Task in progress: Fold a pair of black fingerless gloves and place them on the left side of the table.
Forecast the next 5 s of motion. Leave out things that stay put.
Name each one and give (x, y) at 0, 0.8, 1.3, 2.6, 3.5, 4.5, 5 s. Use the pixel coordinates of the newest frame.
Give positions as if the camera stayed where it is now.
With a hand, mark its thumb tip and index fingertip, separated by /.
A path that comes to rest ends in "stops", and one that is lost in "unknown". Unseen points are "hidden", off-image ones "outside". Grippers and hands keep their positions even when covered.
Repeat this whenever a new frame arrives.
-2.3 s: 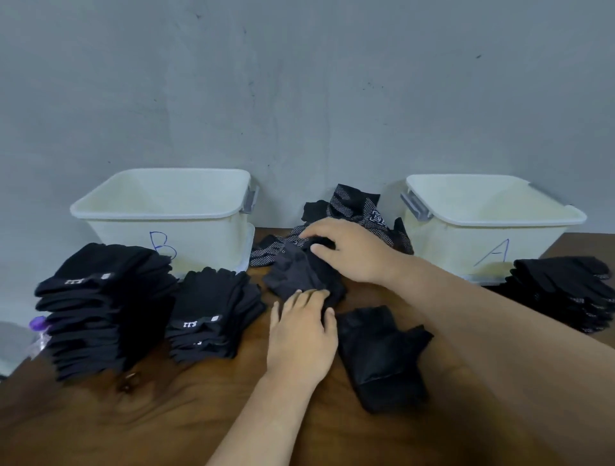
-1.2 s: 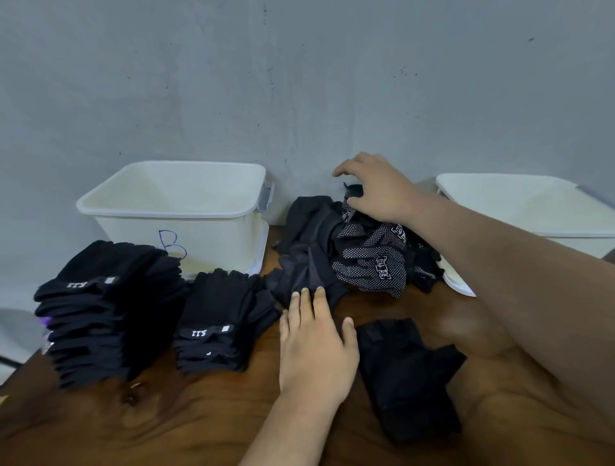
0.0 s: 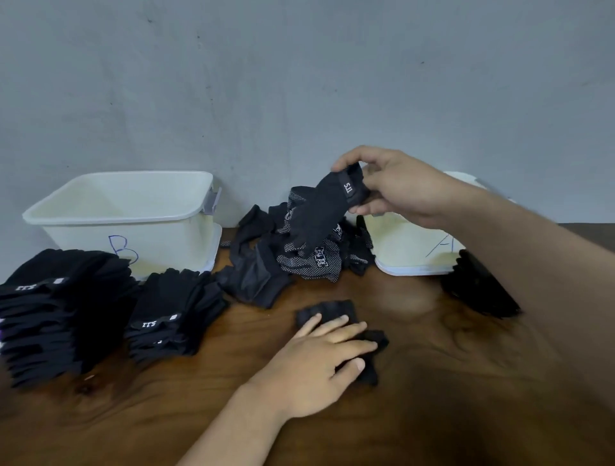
black fingerless glove with 5.11 logo: (327, 205) (321, 291) (339, 252) (340, 336) (339, 338) (346, 326) (351, 328)
left hand: (362, 355)/(377, 335) (308, 282)/(305, 277) (279, 276)/(286, 290) (329, 321)/(333, 342) (294, 317)/(305, 308) (318, 329)/(323, 302) (334, 318)/(346, 309)
right hand: (372, 187)/(335, 176) (316, 266)/(319, 258) (347, 238)/(342, 223) (366, 348)/(353, 309) (372, 366)/(344, 350) (375, 341)/(357, 329) (385, 337)/(354, 333)

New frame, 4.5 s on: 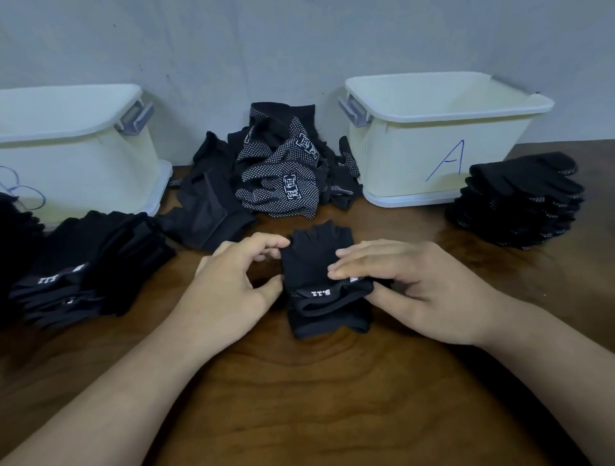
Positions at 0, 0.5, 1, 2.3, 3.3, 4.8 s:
black fingerless glove: (329, 312) (329, 312) (329, 312) (329, 312) (330, 268) (29, 217)
black fingerless glove with 5.11 logo: (321, 267) (326, 269) (326, 273) (328, 274) (330, 254) (57, 206)
left hand: (286, 274)/(291, 240) (302, 256)/(319, 244) (319, 291)/(343, 256) (323, 299)/(342, 260) (300, 284)/(297, 211) outside
right hand: (360, 283)/(335, 270) (373, 277)/(331, 275) (377, 282)/(360, 256) (346, 259)/(362, 268) (355, 290)/(348, 221) (71, 227)/(78, 185)

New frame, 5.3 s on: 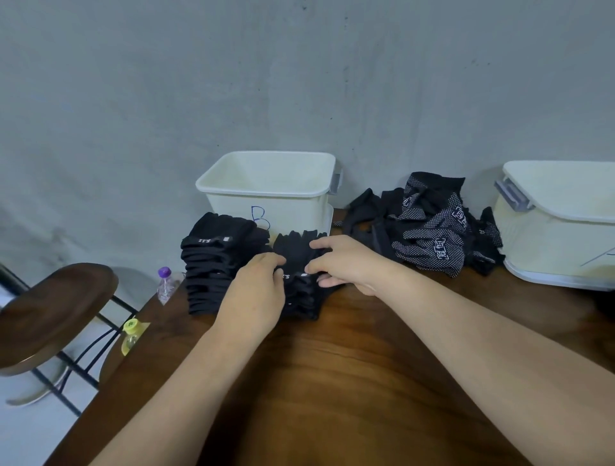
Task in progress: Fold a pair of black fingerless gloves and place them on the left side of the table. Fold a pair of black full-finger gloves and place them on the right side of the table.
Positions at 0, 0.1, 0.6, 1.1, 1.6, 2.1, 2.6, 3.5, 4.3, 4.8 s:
black fingerless glove: (298, 261) (298, 262) (311, 262) (302, 260) (302, 260) (302, 260) (302, 260) hidden hidden hidden
black full-finger glove with white dots: (432, 248) (432, 248) (432, 248) (432, 248) (432, 248) (442, 257) (473, 311) (478, 337) (467, 336) (464, 340)
left hand: (276, 269)/(282, 258) (273, 272)/(282, 263) (290, 264)/(298, 257) (399, 285)/(395, 271) (413, 280)/(410, 260) (412, 287)/(403, 255) (452, 283)/(444, 252) (463, 310)/(458, 310) (490, 361)/(470, 301) (509, 361)/(501, 314)
right hand: (306, 269)/(309, 242) (306, 270)/(308, 243) (348, 261)/(343, 237) (462, 304)/(450, 286) (464, 263)/(469, 233) (468, 262)/(463, 258) (467, 276)/(457, 272) (500, 328)/(488, 319) (493, 334)/(469, 298) (500, 306)/(489, 283)

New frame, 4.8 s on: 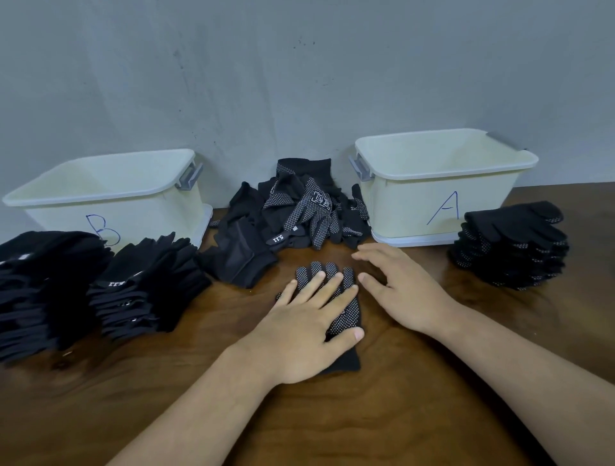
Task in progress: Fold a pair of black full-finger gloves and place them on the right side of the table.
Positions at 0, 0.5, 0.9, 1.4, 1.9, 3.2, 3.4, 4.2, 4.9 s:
black full-finger glove with white dots: (315, 208) (315, 208) (315, 208) (309, 220) (287, 231) (292, 247) (284, 252) (289, 238) (244, 241)
black full-finger glove with white dots: (283, 194) (283, 194) (283, 194) (283, 194) (283, 194) hidden hidden hidden (267, 197)
left hand: (360, 326)/(357, 281) (362, 330)/(355, 280) (334, 283)/(336, 265) (301, 263)/(304, 250) (293, 250)/(278, 211) (261, 230)/(265, 220) (253, 223)/(262, 222) (214, 223)/(234, 236) (259, 252)/(260, 239)
right hand: (362, 275)/(353, 255) (360, 277)/(350, 260) (350, 240)/(340, 225) (314, 213)/(306, 207) (292, 222)/(286, 216) (278, 206)/(277, 208) (273, 214)/(267, 214) (284, 197)/(275, 201) (284, 187)/(271, 187)

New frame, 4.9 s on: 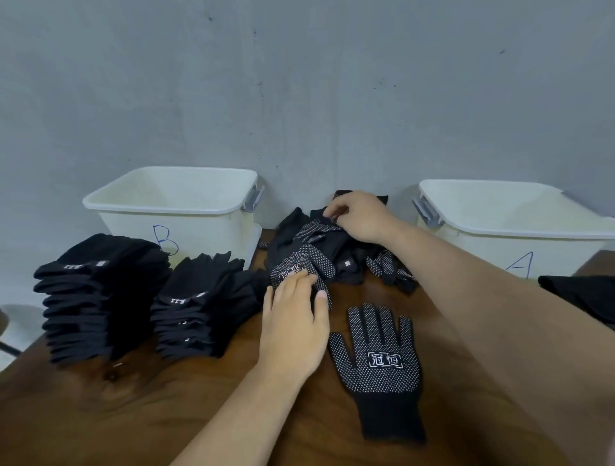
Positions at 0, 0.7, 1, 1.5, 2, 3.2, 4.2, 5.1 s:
black full-finger glove with white dots: (323, 229) (348, 190) (371, 230) (365, 280) (359, 313) (399, 258) (399, 343) (403, 371)
left hand: (317, 287)/(316, 272) (321, 289)/(312, 272) (326, 287)/(311, 257) (342, 287)/(347, 261) (328, 262)/(338, 286) (395, 386)/(382, 333) (320, 323)/(334, 310) (335, 351)/(352, 345)
right hand: (341, 220)/(328, 218) (349, 164)/(344, 170) (358, 192)/(353, 200) (356, 254)/(337, 255) (360, 261)/(376, 283) (405, 227)/(396, 230) (406, 333)/(397, 318) (408, 420)/(414, 416)

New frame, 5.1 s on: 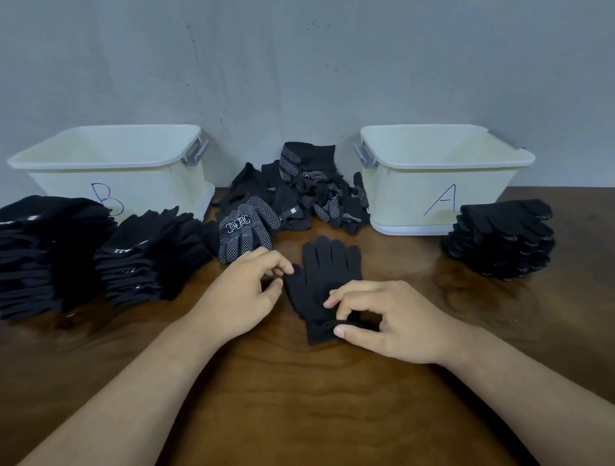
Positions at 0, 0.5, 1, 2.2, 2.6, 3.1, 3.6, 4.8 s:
left hand: (279, 284)/(293, 276) (294, 297)/(299, 293) (304, 292)/(310, 292) (293, 306)/(308, 294) (297, 303)/(306, 296) (311, 299)/(297, 307) (321, 309)/(321, 270) (324, 306)/(320, 269)
right hand: (335, 326)/(342, 325) (339, 307)/(341, 314) (335, 325)/(331, 318) (327, 321)/(324, 317) (339, 300)/(345, 312) (327, 321)/(326, 318) (333, 285)/(321, 260) (358, 301)/(345, 290)

